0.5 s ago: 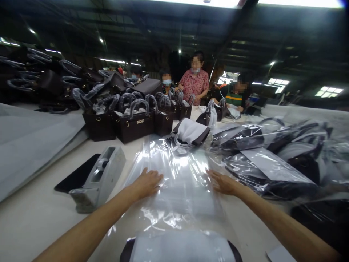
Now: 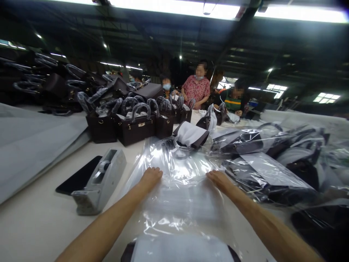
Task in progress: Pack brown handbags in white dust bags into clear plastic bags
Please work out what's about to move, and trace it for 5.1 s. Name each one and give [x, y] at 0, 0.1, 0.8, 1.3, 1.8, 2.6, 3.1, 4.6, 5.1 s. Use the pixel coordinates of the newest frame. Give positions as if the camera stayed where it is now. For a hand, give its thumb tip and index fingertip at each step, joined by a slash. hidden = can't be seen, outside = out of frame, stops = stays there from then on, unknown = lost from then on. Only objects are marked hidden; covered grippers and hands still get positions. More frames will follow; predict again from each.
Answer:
brown handbag in white wrap: [191, 135] [191, 135] [192, 147] [192, 137] stops
clear plastic bag with black logo: [183, 188] [179, 188] [167, 189] [167, 189] [172, 186] [174, 183] [174, 182] [170, 181] [172, 179]
left hand: [158, 179]/[158, 177] [152, 177]/[154, 178] [165, 205]/[173, 192] [163, 223]/[172, 195] [166, 199]/[166, 201] [176, 187]/[172, 188] [176, 185]/[173, 190] [159, 162]/[152, 168] [168, 182]/[172, 181]
right hand: [211, 177]/[208, 178] [211, 179]/[209, 182] [177, 170]/[178, 168] [193, 151]/[192, 143] [198, 204]/[194, 208] [189, 186]/[194, 190] [192, 189]/[195, 191] [170, 186]/[174, 181] unknown

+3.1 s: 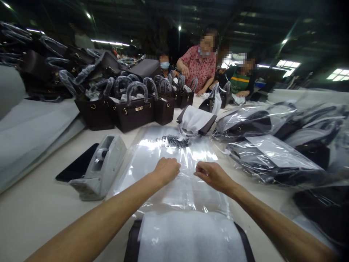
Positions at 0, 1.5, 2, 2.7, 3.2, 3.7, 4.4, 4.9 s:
brown handbag in white wrap: [188, 238] [188, 238] [188, 238] [188, 238] [188, 238] [188, 238] [188, 238] outside
clear plastic bag with black logo: [177, 167] [174, 166] [176, 164] [188, 143] [199, 120] [176, 167] [182, 181] [177, 179]
left hand: [179, 169]/[176, 174] [160, 146]/[153, 153] [171, 167]/[175, 166] [172, 145]/[165, 136] [176, 143]/[170, 121] [177, 182]/[180, 167] [167, 182]/[168, 175] [136, 216]/[141, 202]
right hand: [196, 173]/[200, 175] [173, 170]/[177, 166] unknown

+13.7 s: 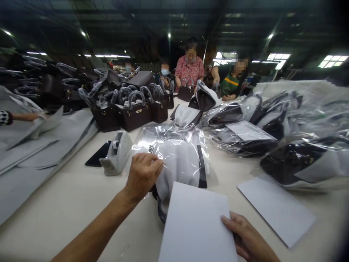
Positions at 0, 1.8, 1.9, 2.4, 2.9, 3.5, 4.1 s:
brown handbag in white wrap: [179, 167] [181, 152] [182, 151] [183, 150] [183, 148] [181, 149] [161, 133]
clear plastic bag with black logo: [174, 160] [184, 153] [185, 152] [183, 157] [180, 159] [177, 159] [163, 155]
white cardboard sheet: [197, 226] [184, 140] [184, 140] [184, 134] [185, 134] [180, 135] hidden
cardboard sheet with brown back: [276, 208] hidden [232, 201] [231, 204] [190, 224] [174, 175] hidden
left hand: [161, 165]/[163, 163] [171, 179]/[175, 173] [173, 174]/[175, 168] [174, 156]/[173, 153] [174, 149]/[172, 150] [171, 159]/[169, 155] [154, 112]/[154, 113]

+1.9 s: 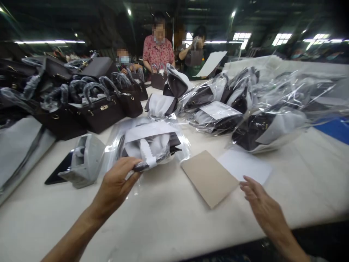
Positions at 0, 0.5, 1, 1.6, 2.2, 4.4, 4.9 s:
brown handbag in white wrap: [151, 144] [152, 142] [153, 140] [152, 142] [129, 129] [200, 162] [179, 197]
clear plastic bag with black logo: [154, 144] [151, 150] [152, 152] [152, 153] [145, 155] [206, 153] [180, 190]
cardboard sheet with brown back: [209, 178] [210, 180] [171, 212] [153, 169] hidden hidden [126, 171]
left hand: [142, 170]/[145, 163] [140, 151]/[141, 148] [139, 143]/[139, 145] [139, 154]/[137, 151] [107, 106]/[110, 107] [140, 120]/[134, 125] [116, 156]/[94, 162]
right hand: [249, 189]/[248, 179] [205, 168]/[204, 149] [198, 183]/[196, 180] [165, 165]/[166, 165] [161, 128]/[161, 131] unknown

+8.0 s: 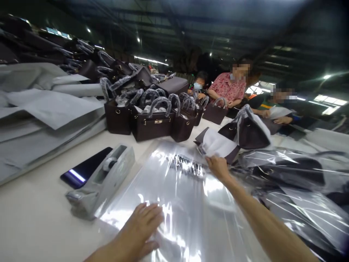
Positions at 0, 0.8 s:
left hand: [158, 238]/[167, 218] [164, 227]/[162, 221]

